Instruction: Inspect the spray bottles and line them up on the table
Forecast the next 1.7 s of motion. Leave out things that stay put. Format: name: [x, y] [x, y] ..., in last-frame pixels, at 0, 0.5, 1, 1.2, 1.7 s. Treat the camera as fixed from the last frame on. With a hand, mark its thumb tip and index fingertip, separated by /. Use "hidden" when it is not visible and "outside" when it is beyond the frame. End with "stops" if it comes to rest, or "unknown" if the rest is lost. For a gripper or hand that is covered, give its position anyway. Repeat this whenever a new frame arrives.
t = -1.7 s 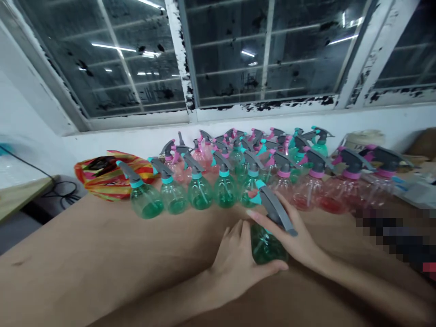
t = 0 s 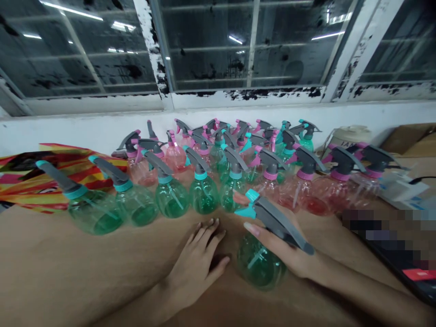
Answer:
right hand: [250, 227]/[252, 229] [251, 231]/[244, 222] [248, 228]/[241, 215] [249, 226]/[247, 225] [251, 228]/[243, 216]

